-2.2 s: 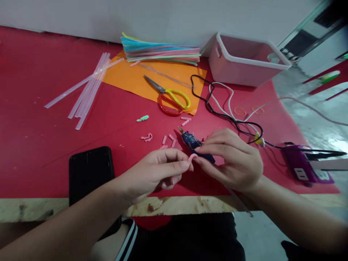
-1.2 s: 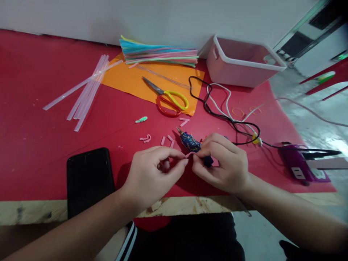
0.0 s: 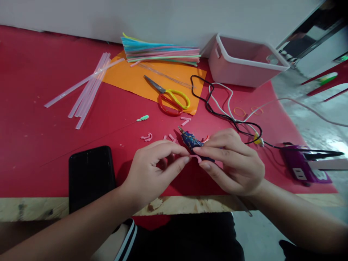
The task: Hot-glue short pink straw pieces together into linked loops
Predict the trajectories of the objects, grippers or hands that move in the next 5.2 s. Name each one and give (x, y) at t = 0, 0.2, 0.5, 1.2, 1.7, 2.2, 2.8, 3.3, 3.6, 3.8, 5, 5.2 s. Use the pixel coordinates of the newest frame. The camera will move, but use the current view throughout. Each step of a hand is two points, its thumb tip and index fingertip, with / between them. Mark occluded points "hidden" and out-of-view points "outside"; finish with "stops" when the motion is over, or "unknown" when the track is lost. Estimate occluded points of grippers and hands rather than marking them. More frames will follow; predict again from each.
blue hot glue gun: (194, 144) (194, 144) (194, 144) (194, 144) (194, 144) (194, 144) (194, 144) (194, 144) (194, 144) (194, 144) (201, 152) (204, 154)
short pink straw piece: (195, 156) (193, 156) (192, 155) (141, 128) (142, 132) hidden hidden hidden (142, 131) stops
short pink straw piece: (185, 123) (185, 123) (185, 123) (185, 123) (185, 123) (185, 122) (193, 117) (185, 138) (183, 141) (186, 141) (177, 129) (187, 138)
left hand: (186, 157)/(189, 159) (184, 157)/(188, 159) (184, 157)/(187, 159) (136, 133)/(136, 135) (134, 131)/(136, 134) (148, 135)/(150, 134) (178, 131)/(177, 129) (181, 142)/(181, 144) (179, 145)/(179, 149) (179, 147)/(180, 149) (175, 138)/(175, 141) (181, 145)/(183, 148)
right hand: (200, 161)/(194, 154) (200, 161)/(193, 155) (198, 161)/(192, 156) (211, 140)/(207, 138) (207, 135)/(204, 134) (193, 122)/(188, 123) (192, 120)/(190, 124) (189, 142)/(189, 139) (189, 141)/(186, 140) (193, 139)/(189, 138) (221, 150)/(200, 144) (215, 147)/(201, 138)

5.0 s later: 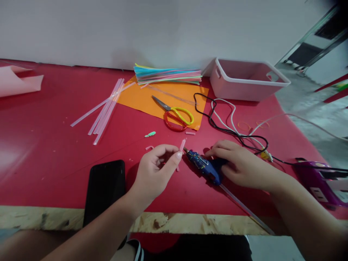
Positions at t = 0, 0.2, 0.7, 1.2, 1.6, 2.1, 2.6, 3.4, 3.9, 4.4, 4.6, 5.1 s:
blue hot glue gun: (207, 167) (208, 170) (208, 170) (208, 171) (239, 145) (234, 169) (233, 169) (233, 169) (233, 168) (233, 166) (234, 166) (238, 169)
short pink straw piece: (182, 146) (191, 155) (199, 164) (194, 155) (189, 150) stops
left hand: (181, 154)/(180, 157) (186, 161)/(188, 164) (193, 169)/(194, 175) (193, 163)/(192, 165) (189, 158)/(187, 161) stops
right hand: (227, 165)/(205, 159) (220, 163)/(205, 154) (224, 138)/(225, 150) (232, 171)/(207, 161) (224, 154)/(225, 149) (225, 172)/(220, 165) (225, 172)/(220, 165) (226, 170)/(220, 164) (226, 170)/(221, 163) (226, 168)/(221, 162) stops

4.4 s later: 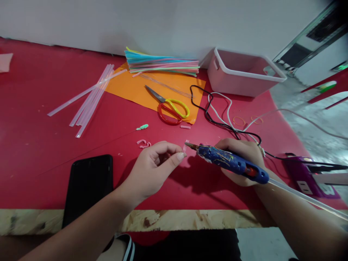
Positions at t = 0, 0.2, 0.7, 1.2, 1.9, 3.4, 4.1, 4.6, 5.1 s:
blue hot glue gun: (229, 161) (231, 161) (236, 165) (230, 166) (230, 164) (231, 162) (237, 157) (231, 166) (231, 166)

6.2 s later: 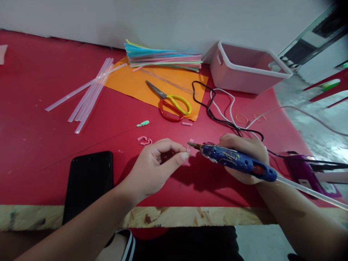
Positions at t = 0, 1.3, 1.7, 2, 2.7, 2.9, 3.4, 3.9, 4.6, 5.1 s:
blue hot glue gun: (235, 160) (235, 162) (236, 161) (236, 159) (233, 165) (234, 163) (235, 162) (202, 156) (198, 155) (198, 155)
short pink straw piece: (190, 146) (189, 145) (189, 145) (189, 146) (189, 143) (189, 143) (189, 144) (185, 141) (200, 163) (200, 162)
left hand: (189, 154)/(188, 158) (189, 154)/(188, 158) (189, 154)/(187, 158) (188, 154)/(187, 159) (187, 154)/(185, 155) (188, 153)/(187, 156) (187, 153)/(186, 157) (185, 150)/(183, 154) (190, 167)/(194, 172) (190, 167)/(193, 172)
right hand: (221, 161)/(220, 157) (220, 164)/(219, 158) (221, 162)/(220, 156) (221, 160)/(219, 155) (220, 164)/(218, 160) (220, 164)/(217, 158) (221, 163)/(219, 157) (220, 157)/(203, 146) (198, 166)/(202, 158) (207, 157)/(204, 156)

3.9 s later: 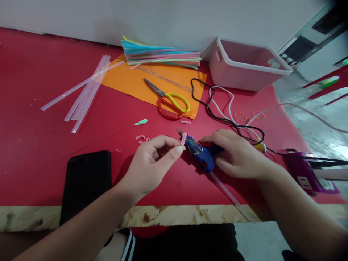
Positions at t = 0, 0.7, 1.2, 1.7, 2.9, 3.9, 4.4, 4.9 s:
blue hot glue gun: (201, 154) (197, 153) (197, 153) (197, 153) (197, 153) (197, 153) (202, 158) (246, 161)
short pink straw piece: (183, 139) (199, 161) (198, 160) (196, 168) (199, 168) (199, 166) (190, 148) (186, 142)
left hand: (184, 148)/(181, 152) (188, 165)/(192, 171) (188, 165)/(192, 171) (189, 171)/(189, 175) (194, 170)/(196, 170) (193, 169)/(194, 175) (177, 150)/(183, 150) (177, 149)/(180, 149)
right hand: (219, 156)/(202, 145) (197, 165)/(201, 156) (205, 156)/(203, 154) (197, 162)/(203, 169) (200, 171)/(202, 166) (200, 170)/(201, 163) (221, 155)/(202, 146) (227, 163)/(224, 162)

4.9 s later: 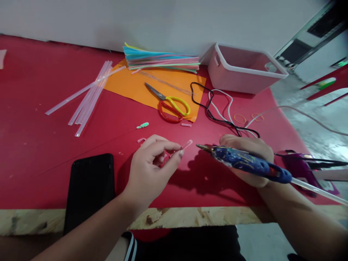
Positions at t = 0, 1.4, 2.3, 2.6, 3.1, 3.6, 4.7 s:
blue hot glue gun: (246, 162) (240, 169) (241, 167) (242, 166) (244, 165) (253, 165) (242, 167)
short pink straw piece: (187, 145) (197, 152) stops
left hand: (178, 152)/(181, 152) (190, 161)/(189, 163) (189, 161)/(189, 165) stops
right hand: (227, 165)/(224, 164) (227, 171)/(220, 166) (225, 170)/(222, 165) (226, 169)/(222, 164) (226, 168)/(223, 162) (235, 171)/(228, 164) (228, 169)/(223, 165)

